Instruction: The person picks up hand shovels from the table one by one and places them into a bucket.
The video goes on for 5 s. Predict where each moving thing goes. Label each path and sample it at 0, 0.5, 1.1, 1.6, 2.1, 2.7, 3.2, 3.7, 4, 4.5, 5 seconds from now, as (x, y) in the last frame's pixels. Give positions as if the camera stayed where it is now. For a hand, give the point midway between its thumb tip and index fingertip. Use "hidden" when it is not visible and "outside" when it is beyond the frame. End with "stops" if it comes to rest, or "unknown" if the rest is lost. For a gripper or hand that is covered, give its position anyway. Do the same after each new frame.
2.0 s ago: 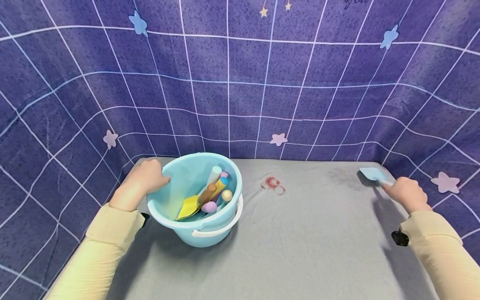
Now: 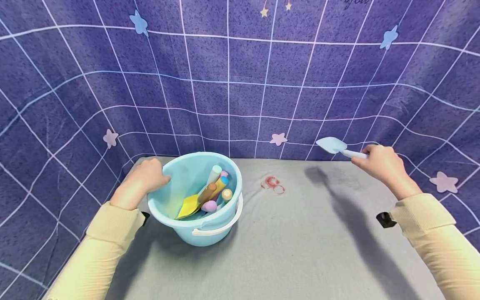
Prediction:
light blue hand shovel: (343, 151) (329, 145) (313, 141) (299, 141) (280, 143) (260, 147) (245, 153) (230, 166) (220, 173) (209, 190) (204, 197)
right hand: (352, 157) (342, 151) (325, 148) (312, 147) (294, 149) (275, 153) (262, 157) (247, 165) (236, 172) (223, 186) (214, 190)

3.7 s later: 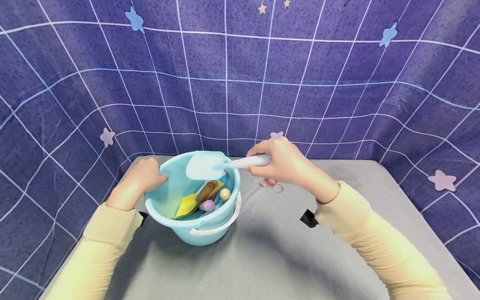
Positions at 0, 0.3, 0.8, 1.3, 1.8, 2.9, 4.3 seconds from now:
light blue hand shovel: (227, 165) (217, 173) (206, 190) (202, 197) (199, 203) (191, 211) (187, 213)
right hand: (245, 164) (234, 171) (221, 185) (212, 190) (203, 195) (192, 202) (187, 206)

